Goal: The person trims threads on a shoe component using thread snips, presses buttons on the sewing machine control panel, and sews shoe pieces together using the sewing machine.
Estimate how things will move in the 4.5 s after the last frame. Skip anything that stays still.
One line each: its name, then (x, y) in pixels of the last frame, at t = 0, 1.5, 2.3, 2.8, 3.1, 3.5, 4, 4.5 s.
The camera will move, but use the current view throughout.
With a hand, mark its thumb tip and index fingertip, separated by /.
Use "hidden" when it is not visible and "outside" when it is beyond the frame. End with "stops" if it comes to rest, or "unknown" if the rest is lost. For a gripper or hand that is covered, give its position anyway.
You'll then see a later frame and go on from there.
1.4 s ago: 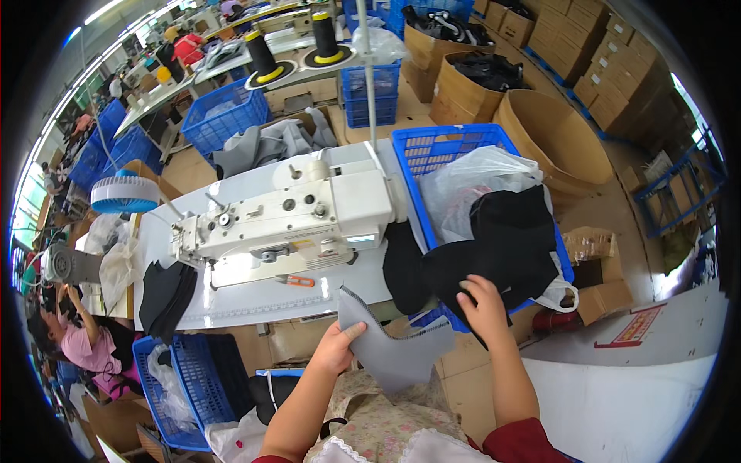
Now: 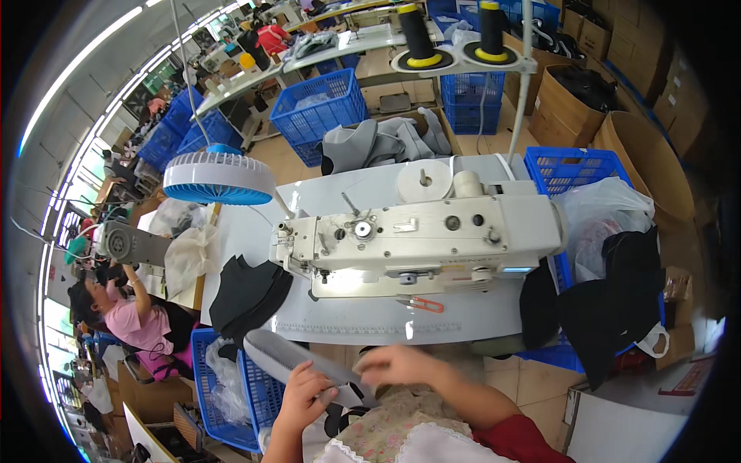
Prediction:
grey fabric shoe piece with zigzag seam: (299, 366) (324, 375) (336, 367) (345, 365) (339, 361) (338, 362) hidden hidden
orange thread snips: (423, 304) (333, 397) (358, 414) stops
left hand: (338, 394)/(334, 388) (334, 431)/(351, 419) (336, 398)/(346, 389) (342, 402)/(349, 393) stops
right hand: (366, 380)/(359, 369) (328, 402)/(333, 399) (356, 418)/(361, 401) (360, 426)/(359, 407) stops

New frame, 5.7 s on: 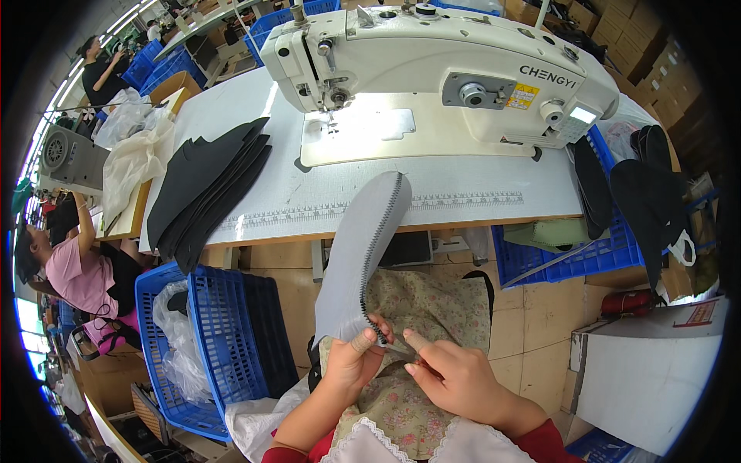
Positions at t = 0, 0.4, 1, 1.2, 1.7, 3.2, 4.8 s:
grey fabric shoe piece with zigzag seam: (358, 259) (355, 261) (352, 260) (351, 260) (351, 260) (350, 262) (342, 260)
orange thread snips: (410, 355) (405, 347) (392, 340) (391, 339) (395, 340) (392, 344) (387, 341)
right hand: (412, 369)/(408, 334) (411, 365)/(408, 332) (405, 360)/(397, 335) (403, 359)/(396, 332) (406, 360)/(400, 332) (408, 362)/(395, 329) (400, 357)/(391, 329)

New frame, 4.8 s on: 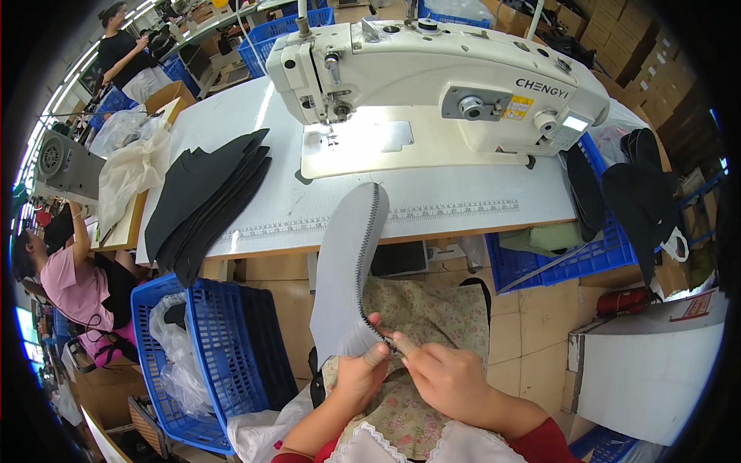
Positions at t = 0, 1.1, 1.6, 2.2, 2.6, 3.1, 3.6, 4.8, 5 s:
grey fabric shoe piece with zigzag seam: (346, 271) (343, 271) (344, 270) (348, 274) (349, 272) (367, 274) (364, 262) (372, 259) (373, 262)
orange thread snips: (394, 348) (394, 353) (391, 351) (389, 350) (388, 345) (410, 308) (412, 326) (411, 351) (412, 350)
left hand: (384, 350)/(374, 317) (366, 345)/(373, 323) (368, 346)/(372, 325) (369, 344)/(371, 325) (371, 342)/(370, 325) (397, 354)/(393, 318) (374, 330)/(390, 312) (368, 331)/(378, 324) (375, 329)/(386, 322)
right hand: (407, 363)/(397, 337) (411, 373)/(398, 341) (409, 369)/(395, 337) (412, 368)/(391, 337) (405, 364)/(392, 337) (388, 329)/(396, 298) (392, 336)/(397, 294) (419, 366)/(414, 332) (418, 363)/(415, 329)

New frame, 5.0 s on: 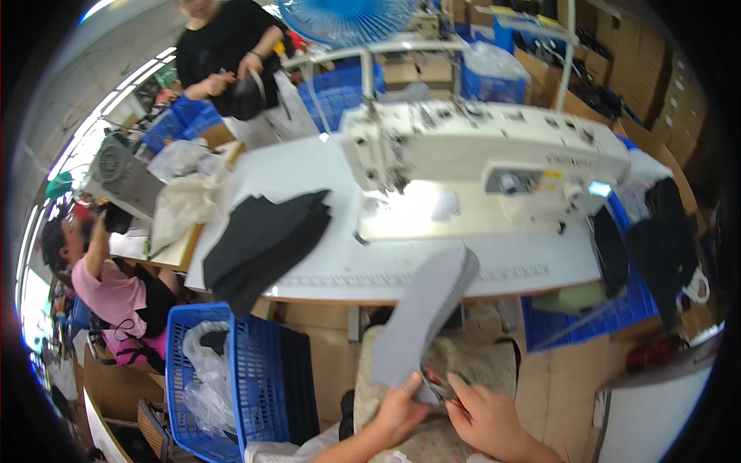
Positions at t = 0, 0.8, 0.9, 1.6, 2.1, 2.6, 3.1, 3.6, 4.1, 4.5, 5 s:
grey fabric shoe piece with zigzag seam: (419, 318) (411, 310) (415, 312) (425, 321) (457, 324) (691, 208) (673, 212) (660, 196) (667, 206) (663, 205) (667, 219)
orange thread snips: (446, 395) (435, 387) (435, 388) (450, 381) (498, 373) (713, 249) (675, 230) hidden hidden hidden hidden
left hand: (415, 376)/(425, 371) (410, 372)/(417, 365) (412, 373)/(418, 367) (426, 369)/(432, 362) (466, 380)/(466, 361) (514, 387)/(523, 375) (502, 366)/(506, 364) (500, 358)/(502, 354) (514, 361)/(514, 359) (504, 358)/(506, 356) (496, 365)/(500, 364)
right hand: (449, 407)/(451, 376) (447, 401)/(446, 373) (448, 404)/(446, 375) (456, 398)/(451, 373) (484, 379)/(510, 343) (700, 242)/(708, 235) (669, 237)/(673, 235) (675, 205)/(681, 198) (675, 206)/(679, 210) (671, 224)/(678, 221) (682, 222)/(691, 216)

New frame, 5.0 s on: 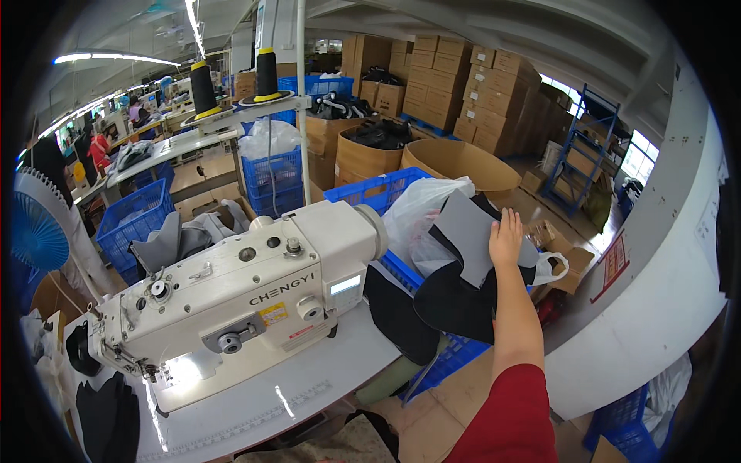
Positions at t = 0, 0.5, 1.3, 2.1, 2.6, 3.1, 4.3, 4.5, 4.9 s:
orange thread snips: hidden (494, 328) (472, 315) (334, 343) stops
left hand: outside outside outside outside outside (234, 460)/(236, 461) (124, 449)/(101, 414) (122, 457)/(95, 420) (125, 442)/(103, 409)
right hand: (495, 223)/(506, 210) (517, 244)/(523, 238) (477, 321)/(478, 316) (363, 421)/(366, 416) (356, 408)/(363, 413) (325, 368)/(330, 364) (285, 451)/(281, 446) (278, 432)/(274, 425) (270, 383)/(268, 378)

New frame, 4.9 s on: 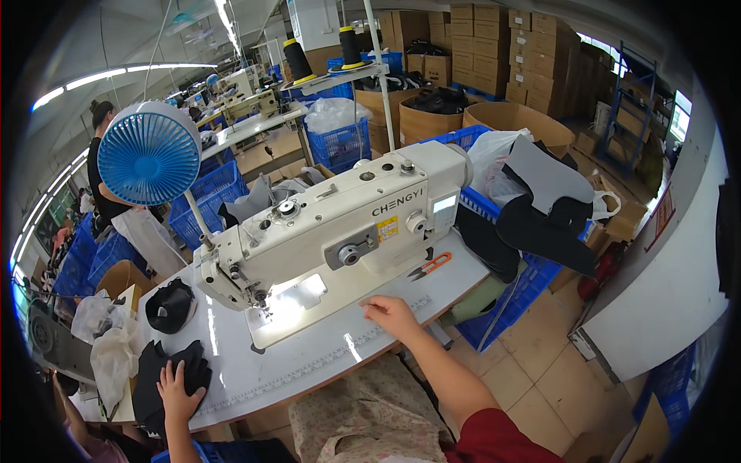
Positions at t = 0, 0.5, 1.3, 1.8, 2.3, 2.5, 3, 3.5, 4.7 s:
black laced shoe upper: (170, 307) (170, 307) (159, 310) (127, 316) (166, 380) (207, 404) (235, 411) (245, 415) (262, 458)
small dark heel patch: (204, 273) (204, 273) (204, 273) (209, 294) (209, 323) (209, 340) stops
left hand: (201, 396)/(180, 365) (188, 364)/(181, 367) (160, 325)/(154, 324) (140, 363)/(131, 359) (179, 434)/(181, 433) (212, 456)/(215, 455) (237, 456)/(242, 454) (264, 458)/(262, 452) (252, 457)/(248, 436)
right hand: (367, 311)/(364, 308) (379, 309)/(375, 306) (222, 320)/(213, 304) (217, 322)/(217, 314) (235, 347)/(231, 345) (214, 346)/(215, 358) (243, 382)/(260, 389) (247, 406)/(242, 395) (220, 343)/(216, 329)

